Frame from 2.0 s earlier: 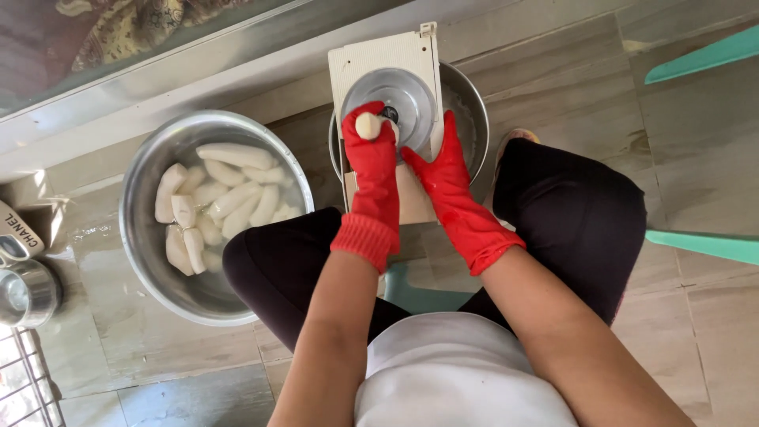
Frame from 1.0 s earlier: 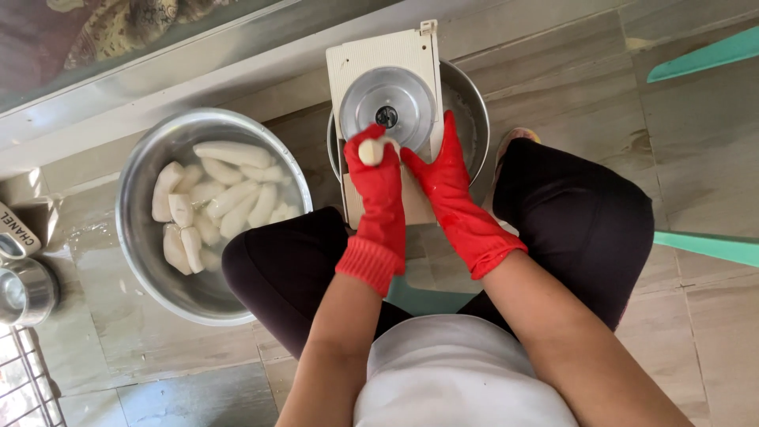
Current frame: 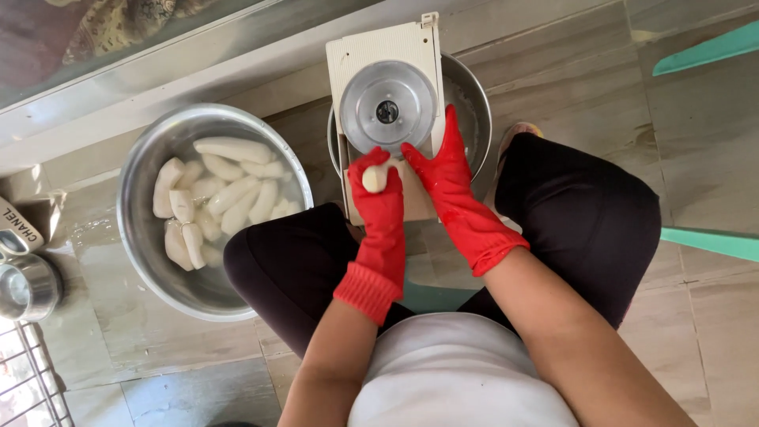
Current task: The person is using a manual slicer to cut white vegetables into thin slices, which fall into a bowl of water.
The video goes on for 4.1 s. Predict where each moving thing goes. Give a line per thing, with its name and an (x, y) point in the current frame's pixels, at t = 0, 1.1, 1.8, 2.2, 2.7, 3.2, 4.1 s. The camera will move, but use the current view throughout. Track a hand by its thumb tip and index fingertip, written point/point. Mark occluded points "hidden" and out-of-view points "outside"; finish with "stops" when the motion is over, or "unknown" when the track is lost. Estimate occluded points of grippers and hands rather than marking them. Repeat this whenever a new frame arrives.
peeled white vegetable piece: (376, 178) (377, 176) (375, 145) (380, 181) (378, 183) (378, 169) (377, 133)
left hand: (393, 166)/(377, 157) (392, 164)/(380, 155) (392, 139)/(377, 128) (394, 170)/(381, 159) (395, 168)/(381, 156) (394, 155)/(380, 145) (393, 128)/(378, 115)

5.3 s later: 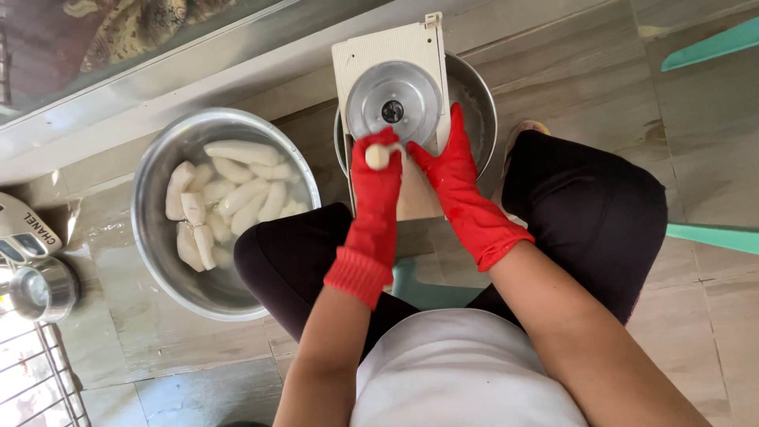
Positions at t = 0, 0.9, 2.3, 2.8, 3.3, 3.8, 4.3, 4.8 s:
peeled white vegetable piece: (378, 157) (381, 146) (380, 162) (378, 131) (379, 121) (380, 122) (380, 139) (381, 153)
left hand: (397, 150)/(385, 137) (401, 138)/(389, 129) (398, 148)/(386, 138) (396, 128)/(388, 116) (397, 121)/(388, 108) (396, 120)/(385, 108) (397, 131)/(385, 120) (400, 144)/(387, 134)

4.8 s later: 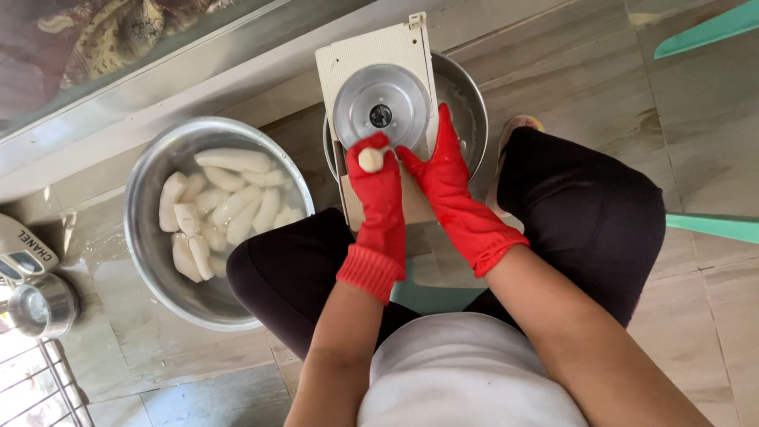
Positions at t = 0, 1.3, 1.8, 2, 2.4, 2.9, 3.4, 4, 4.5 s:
peeled white vegetable piece: (371, 160) (361, 131) (386, 140) (384, 185) (378, 170) (390, 160) (391, 176) (392, 167) (393, 182)
left hand: (390, 149)/(376, 140) (382, 124)/(366, 112) (371, 101)/(377, 102) (372, 150)/(387, 166) (361, 140)/(382, 156) (367, 125)/(386, 142) (372, 144)/(391, 162) (378, 135)/(391, 153) (376, 147)/(392, 163)

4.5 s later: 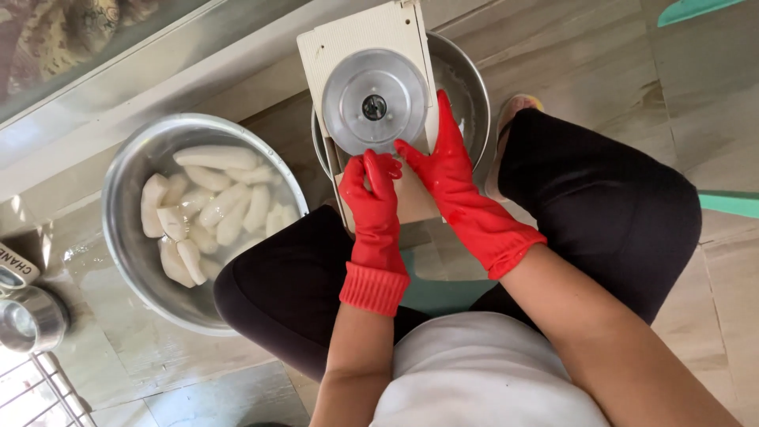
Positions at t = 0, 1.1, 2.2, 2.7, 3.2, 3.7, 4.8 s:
peeled white vegetable piece: (393, 186) (397, 180) (393, 172) (388, 149) (386, 130) (388, 128) (389, 136)
left hand: (372, 150)/(389, 165) (372, 144)/(391, 161) (363, 131)/(383, 149) (355, 107)/(377, 126) (350, 85)/(372, 102) (353, 84)/(376, 104) (352, 89)/(375, 109)

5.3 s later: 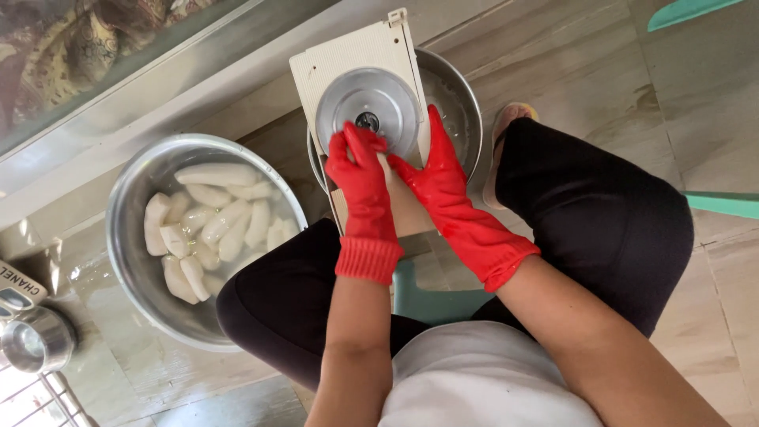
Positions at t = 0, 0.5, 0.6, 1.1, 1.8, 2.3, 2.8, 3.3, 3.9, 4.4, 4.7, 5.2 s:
peeled white vegetable piece: (383, 167) (384, 181) (381, 160) (379, 173) (380, 148) (381, 162) (381, 177) (382, 185) (383, 184) (383, 181) (379, 149) (360, 147)
left hand: (349, 126)/(371, 142) (351, 145)/(374, 160) (343, 118)/(367, 135) (348, 135)/(368, 150) (342, 105)/(365, 122) (345, 120)/(368, 132) (348, 135)/(370, 139) (355, 152)/(358, 142) (355, 149)/(359, 141) (357, 141)/(361, 134) (339, 105)/(354, 103) (349, 125)/(337, 110)

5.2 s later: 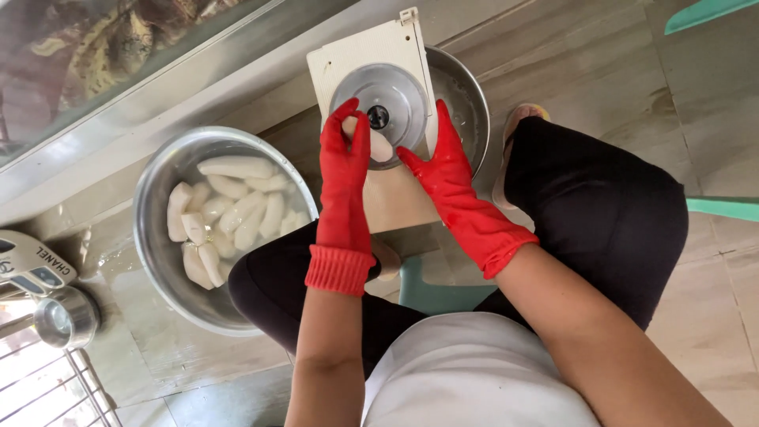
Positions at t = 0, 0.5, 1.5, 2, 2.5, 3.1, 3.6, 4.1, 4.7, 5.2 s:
peeled white vegetable piece: (371, 140) (376, 169) (382, 185) (385, 183) (385, 149) (388, 169) (389, 166) (390, 168) (390, 191) (392, 189)
left hand: (361, 119)/(350, 105) (382, 175)/(363, 161) (398, 197)/(381, 183) (395, 195)/(376, 182) (391, 163)/(374, 148) (393, 178)/(378, 171) (394, 181)/(381, 175) (396, 177)/(382, 173) (398, 196)/(384, 192) (398, 191)/(381, 187)

